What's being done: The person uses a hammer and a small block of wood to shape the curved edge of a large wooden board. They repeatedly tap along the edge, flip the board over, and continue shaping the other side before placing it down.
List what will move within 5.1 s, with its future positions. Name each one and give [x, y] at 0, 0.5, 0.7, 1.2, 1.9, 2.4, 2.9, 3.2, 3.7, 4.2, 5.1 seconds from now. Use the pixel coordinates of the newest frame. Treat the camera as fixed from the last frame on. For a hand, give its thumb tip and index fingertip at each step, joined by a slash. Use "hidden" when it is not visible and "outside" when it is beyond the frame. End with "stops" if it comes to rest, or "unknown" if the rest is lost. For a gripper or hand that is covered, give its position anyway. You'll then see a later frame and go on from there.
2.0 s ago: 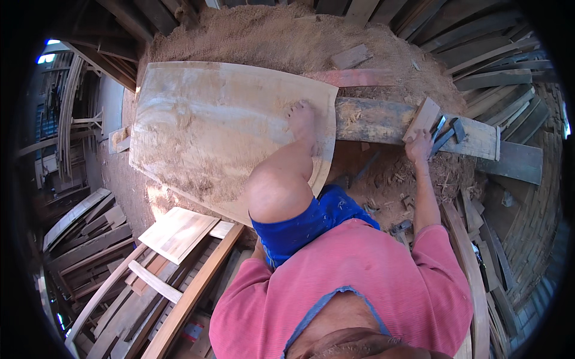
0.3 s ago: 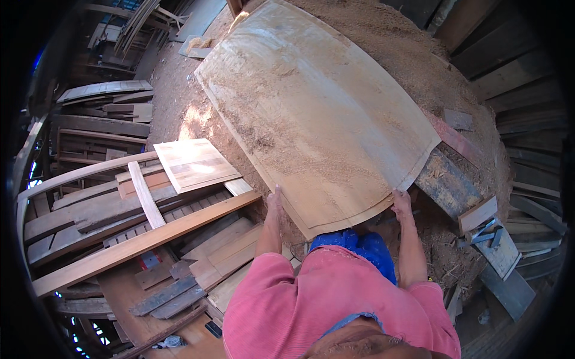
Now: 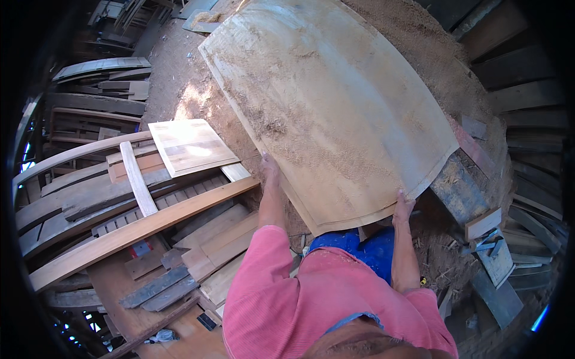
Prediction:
large wooden board: [328, 112] [338, 120] [342, 121] [345, 121] [346, 120] [355, 119] [344, 117] [355, 118] [364, 119] stops
small wooden block: [483, 224] [483, 224] [483, 224] [489, 220] [484, 218] [481, 222] [481, 222] [481, 222] [483, 218] [479, 213] [442, 206]
left hand: [264, 149]/[267, 159] [272, 169]/[275, 173] [275, 176]/[280, 177] [304, 204]/[316, 201] [298, 200]/[316, 197] [299, 200]/[321, 199] [327, 190]/[320, 178] [405, 232]/[411, 227] [407, 217]/[409, 212] [402, 220]/[407, 216] [410, 222]/[411, 219]
right hand: [400, 189]/[405, 191] [411, 196]/[417, 197] [415, 197]/[419, 197] [473, 217]/[485, 225] [462, 223]/[475, 220] [424, 195]/[425, 200] [423, 197]/[419, 197] [429, 209]/[429, 208] [472, 220]/[483, 226] [464, 218]/[477, 221] [429, 237]/[439, 223]

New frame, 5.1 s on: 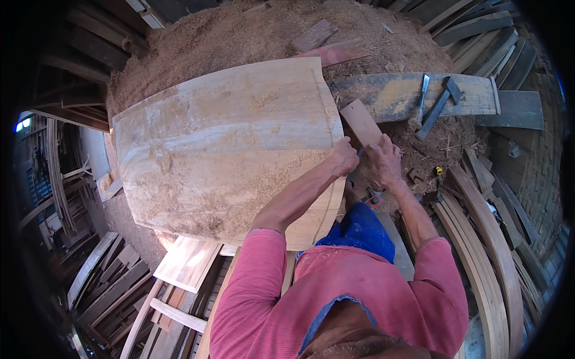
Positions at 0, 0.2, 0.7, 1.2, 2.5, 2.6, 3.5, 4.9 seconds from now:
small wooden block: [362, 125] [349, 113] [344, 108] [343, 115] [347, 113] [347, 113] [346, 112] [388, 156]
left hand: [346, 170]/[345, 167] [343, 174]/[345, 167] [345, 170]/[351, 159] [343, 175]/[352, 161] [222, 231]/[221, 244] [227, 240]/[236, 241] unknown
right hand: [377, 161]/[371, 144] [365, 146]/[357, 128] [349, 123]/[360, 106] [345, 128]/[353, 116] [343, 160]/[335, 162] [343, 159]/[335, 161] [345, 115]/[348, 117] [414, 172]/[410, 169]

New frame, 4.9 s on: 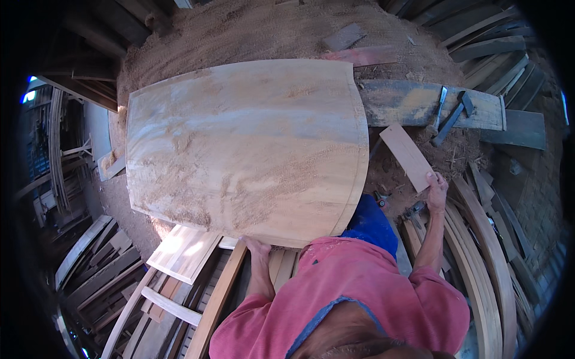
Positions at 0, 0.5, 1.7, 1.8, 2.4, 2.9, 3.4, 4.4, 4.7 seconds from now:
large wooden board: [244, 151] [245, 145] [245, 147] [245, 148] [244, 149] [245, 146] [244, 142] [247, 135] [247, 136]
small wooden block: [407, 157] [416, 92] stops
right hand: [428, 174]/[424, 172] [418, 112]/[415, 115] [367, 93]/[372, 89] [367, 94]/[372, 89] [367, 91]/[373, 80] [368, 91]/[374, 87] [365, 130]/[375, 117] [356, 166]/[353, 174] [348, 180]/[350, 180]

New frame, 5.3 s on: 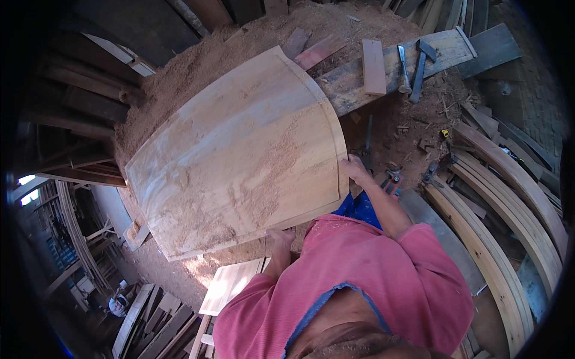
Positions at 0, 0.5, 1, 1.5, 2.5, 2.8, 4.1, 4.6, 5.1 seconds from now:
left hand: [265, 227]/[277, 217] [292, 162]/[287, 162] [318, 112]/[295, 101] [308, 115]/[285, 102] [317, 120]/[288, 103] [321, 120]/[291, 104] [327, 113]/[298, 97] [338, 174]/[316, 186] [328, 194]/[330, 191]
right hand: [339, 159]/[341, 159] [338, 188]/[341, 188] [359, 206]/[359, 207] [390, 184]/[389, 185] [378, 160]/[379, 161] [355, 117]/[357, 117] [370, 105]/[368, 104] [373, 111]/[371, 110] [369, 145]/[368, 145]

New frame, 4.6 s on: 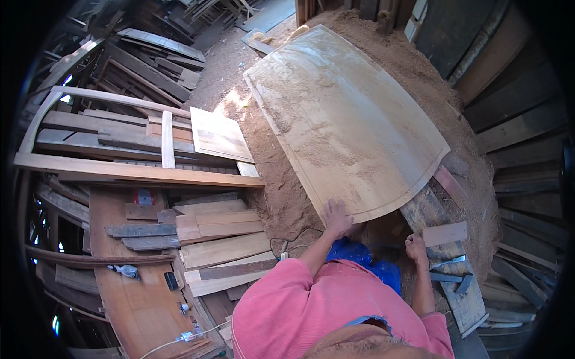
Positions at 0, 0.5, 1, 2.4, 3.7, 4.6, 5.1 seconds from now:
left hand: [350, 218]/[338, 201] [330, 213]/[333, 215] [315, 190]/[315, 191] [263, 195]/[267, 198] [237, 163]/[239, 166] [224, 100]/[224, 103] [243, 82]/[245, 85]
right hand: [408, 241]/[408, 240] [379, 241]/[379, 241] [360, 259]/[360, 262] [335, 173]/[346, 170] [239, 86]/[242, 84] [237, 84]/[243, 84] [241, 82]/[248, 79]

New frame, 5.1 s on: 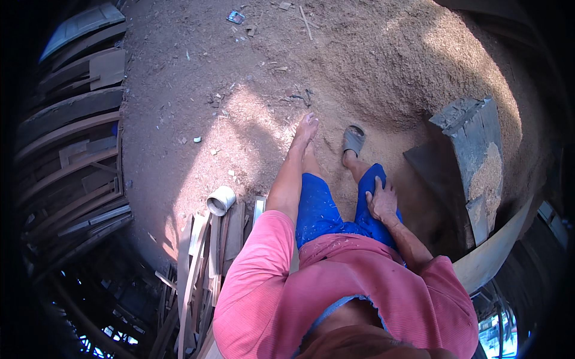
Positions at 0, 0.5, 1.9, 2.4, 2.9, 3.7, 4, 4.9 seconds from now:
left hand: [316, 119]/[312, 115] [311, 92]/[313, 94] [395, 278]/[398, 284] [420, 283]/[420, 287] [391, 309]/[390, 305] [411, 317]/[412, 313] [413, 326]/[411, 324] [412, 327]/[412, 325]
right hand: [370, 193]/[380, 177] [364, 193]/[376, 183] [391, 283]/[383, 269] [392, 309]/[386, 306] [370, 331]/[369, 327] [382, 328]/[381, 326] [387, 322]/[387, 319] [397, 342]/[397, 341]

